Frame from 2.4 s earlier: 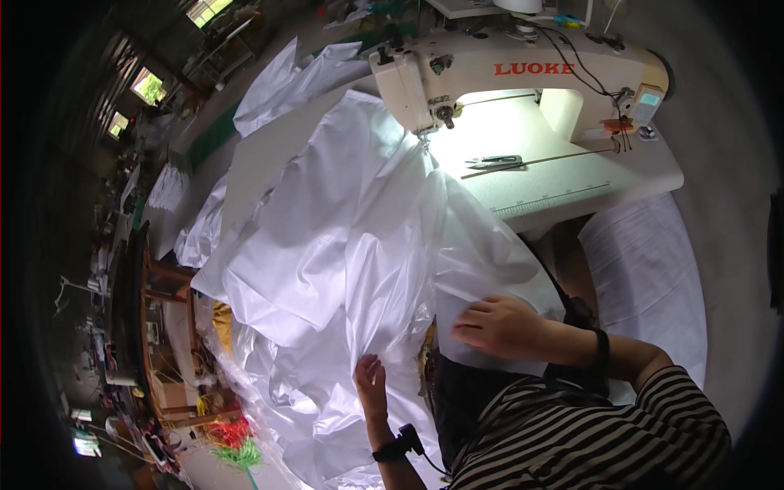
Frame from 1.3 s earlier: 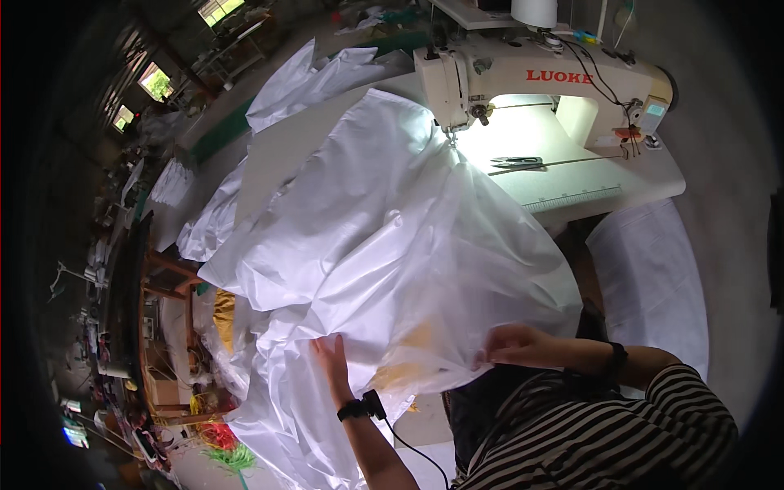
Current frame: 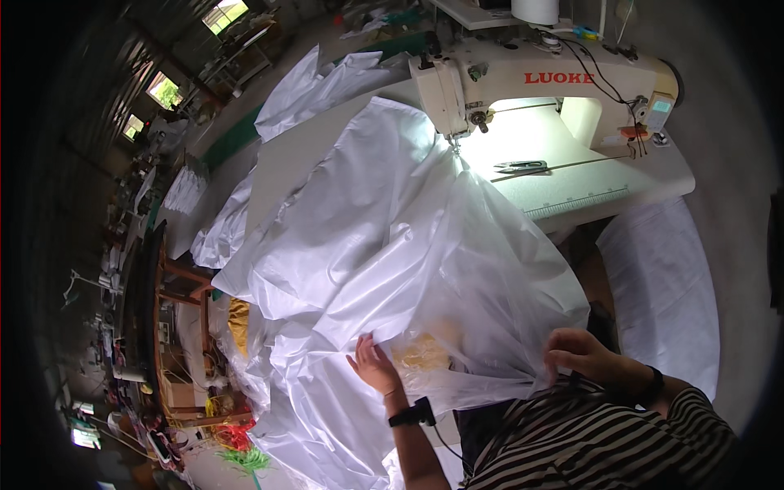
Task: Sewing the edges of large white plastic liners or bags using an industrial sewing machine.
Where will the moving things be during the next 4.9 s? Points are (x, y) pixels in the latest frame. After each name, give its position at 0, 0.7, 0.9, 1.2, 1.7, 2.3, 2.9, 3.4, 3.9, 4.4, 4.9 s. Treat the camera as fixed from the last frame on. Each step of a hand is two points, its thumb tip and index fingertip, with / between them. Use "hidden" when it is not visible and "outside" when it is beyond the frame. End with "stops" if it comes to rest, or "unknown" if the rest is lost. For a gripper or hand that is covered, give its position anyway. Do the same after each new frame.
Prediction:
large white plastic bag with translucent liner: (386, 276) (384, 288) (390, 277) (403, 274) (404, 283) (406, 286) (405, 286) (399, 283) (404, 276) (397, 270) (380, 263)
left hand: (378, 346)/(369, 340) (439, 372)/(413, 360) (451, 356)/(420, 336) (425, 364)/(415, 339) (460, 384)/(447, 368) (475, 375)/(472, 367) (456, 374)/(442, 367) (462, 382)/(460, 387) (502, 380)/(502, 374) (510, 380)/(509, 372) (511, 370)/(511, 372)
right hand: (549, 360)/(547, 364) (553, 364)/(552, 366) (550, 365)/(549, 368) (547, 367)/(544, 370) (517, 393)/(517, 392) (505, 398)/(507, 387) (513, 399)/(511, 389) (484, 401)/(480, 390) (557, 353)/(559, 339) (522, 421)/(529, 409) (486, 270)/(467, 274)

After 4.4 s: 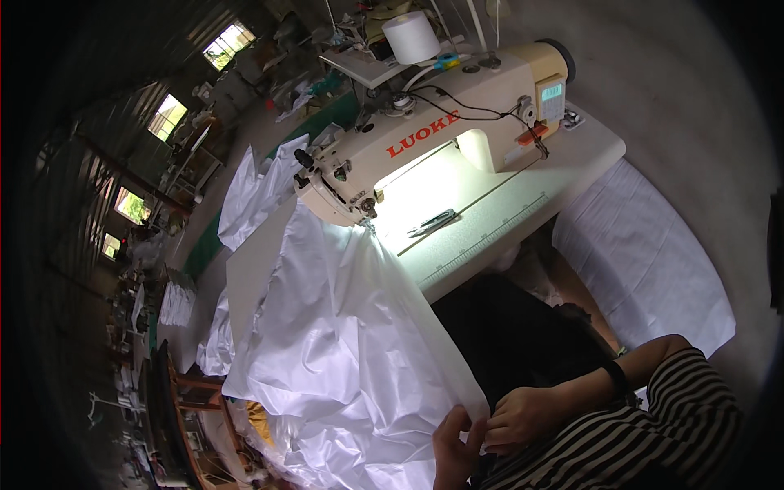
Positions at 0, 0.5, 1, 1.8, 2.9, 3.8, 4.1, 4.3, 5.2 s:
large white plastic bag with translucent liner: (343, 355) (332, 351) (333, 343) (340, 341) (349, 350) (351, 347) stops
left hand: (473, 416)/(470, 410) (469, 409)/(469, 411) (462, 395)/(459, 398) (413, 325)/(404, 310) (421, 389)/(419, 387) (425, 416)/(421, 406) (453, 397)/(448, 388) (453, 391)/(452, 390) (466, 363)/(460, 358)
right hand: (492, 449)/(497, 437) (428, 327)/(417, 334) (424, 304)/(410, 276) (395, 270)/(396, 253) (447, 383)/(448, 368) (491, 410)/(501, 400) (471, 425)/(477, 411) (472, 388)/(474, 385) (477, 359)/(479, 350)

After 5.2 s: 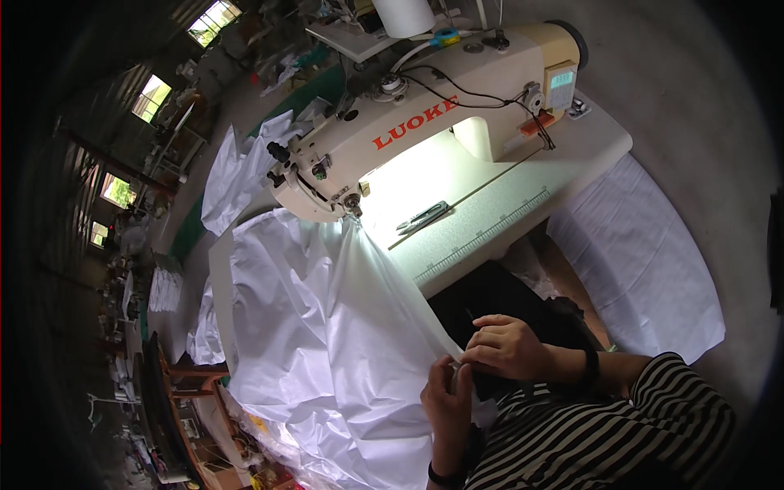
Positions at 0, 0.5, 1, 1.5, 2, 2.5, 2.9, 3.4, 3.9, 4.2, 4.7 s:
large white plastic bag with translucent liner: (337, 349) (331, 346) (329, 337) (327, 320) (315, 313) (303, 321) (303, 320) (303, 319) (304, 325) (308, 333) (306, 334)
left hand: (457, 368)/(450, 361) (453, 362)/(450, 366) (365, 357)/(343, 351) (317, 305)/(295, 291) (296, 267)/(280, 257) (359, 284)/(334, 262) (353, 271)/(330, 251) (353, 270)/(330, 251) (346, 266)/(324, 249) (353, 289)/(335, 268) (354, 299)/(345, 281)
right hand: (469, 366)/(471, 356) (431, 316)/(419, 320) (444, 325)/(426, 301) (410, 303)/(396, 278) (390, 268)/(376, 249) (387, 266)/(375, 246) (384, 259)/(372, 239) (460, 361)/(438, 334) (659, 449)/(637, 444) (453, 292)/(456, 285) (452, 318)/(456, 314)

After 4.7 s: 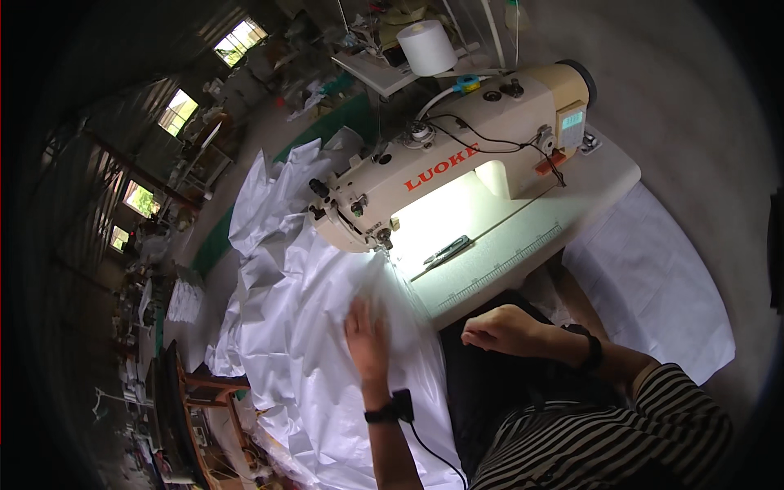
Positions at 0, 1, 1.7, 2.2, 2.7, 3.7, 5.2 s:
large white plastic bag with translucent liner: (333, 353) (297, 359) (304, 387) (322, 354) (331, 346) (350, 352) (352, 374)
left hand: (380, 322)/(372, 306) (229, 452)/(214, 442) (239, 441)/(229, 429) (345, 376)/(344, 377) (383, 374)/(379, 370) (391, 424)/(387, 418) (363, 413)/(361, 408)
right hand: (469, 342)/(474, 338) (378, 390)/(374, 377) (393, 423)/(383, 417) (491, 365)/(486, 334) (473, 357)/(469, 358) (439, 282)/(429, 276) (412, 382)/(411, 388)

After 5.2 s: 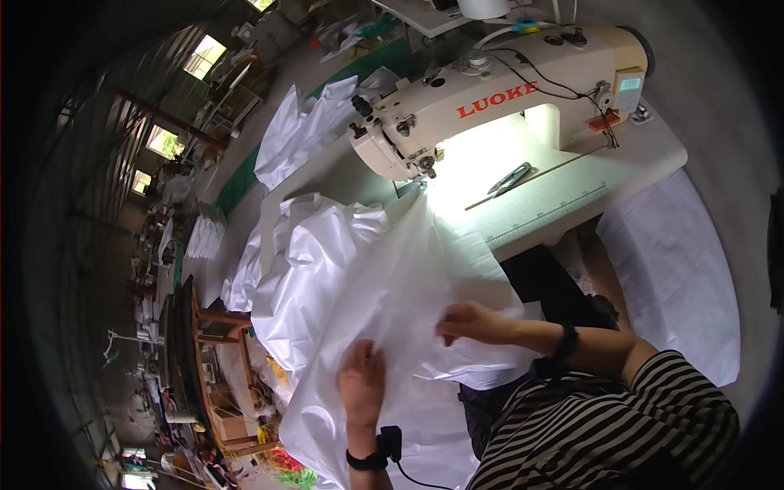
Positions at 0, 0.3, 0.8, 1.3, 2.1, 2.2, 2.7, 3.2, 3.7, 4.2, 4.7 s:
large white plastic bag with translucent liner: (374, 312) (375, 311) (366, 323) (370, 321) (364, 327) (363, 328) (380, 325) (391, 324) (384, 321) (378, 315) (374, 297)
left hand: (380, 356)/(378, 350) (355, 355)/(358, 351) (358, 387)/(348, 369) (366, 387)/(352, 377) (345, 385)/(343, 384) (356, 399)/(354, 397) (450, 437)/(449, 422) (451, 407)/(456, 393) (483, 393)/(485, 388) (501, 368)/(498, 359) (435, 238)/(434, 222)
right hand: (436, 328)/(433, 334) (503, 319)/(507, 314) (449, 346)/(449, 340) (484, 354)/(483, 349) (459, 376)/(452, 374) (466, 382)/(460, 380) (484, 403)/(476, 398) (477, 433)/(458, 431) (435, 371)/(423, 372) (482, 314)/(482, 330) (496, 316)/(508, 328)

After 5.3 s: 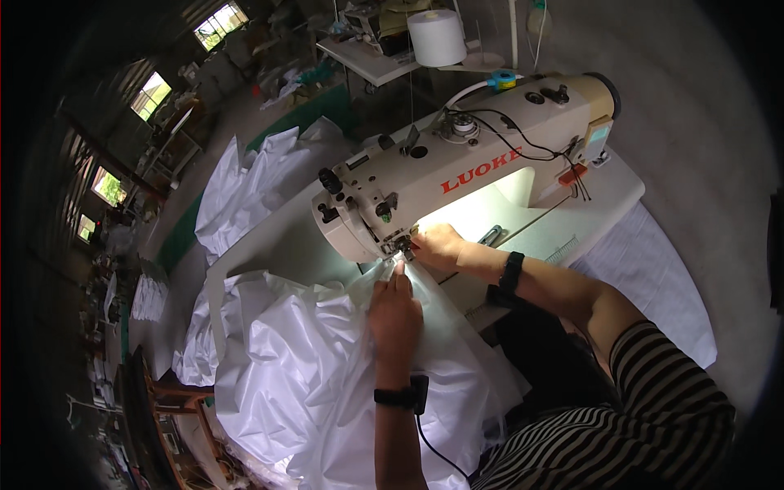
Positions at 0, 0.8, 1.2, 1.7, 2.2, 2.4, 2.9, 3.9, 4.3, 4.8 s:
large white plastic bag with translucent liner: (349, 374) (346, 375) (347, 375) (346, 377) (347, 378) (347, 380) (346, 376) (341, 381) (333, 380) (349, 390)
left hand: (406, 298)/(405, 271) (408, 294)/(405, 274) (411, 289)/(405, 273) (410, 290)/(405, 271) (410, 292)/(401, 271) (408, 292)/(403, 272) (410, 301)/(405, 275) (399, 296)/(396, 279) (386, 285)/(388, 274) (420, 359)/(399, 334)
right hand: (409, 256)/(411, 250) (434, 291)/(438, 285) (434, 292)/(438, 286) (424, 301)/(427, 289) (424, 285)/(428, 281) (422, 287)/(424, 280) (424, 271)/(418, 265) (418, 310)/(407, 289) (403, 297)/(395, 276) (412, 301)/(406, 281)

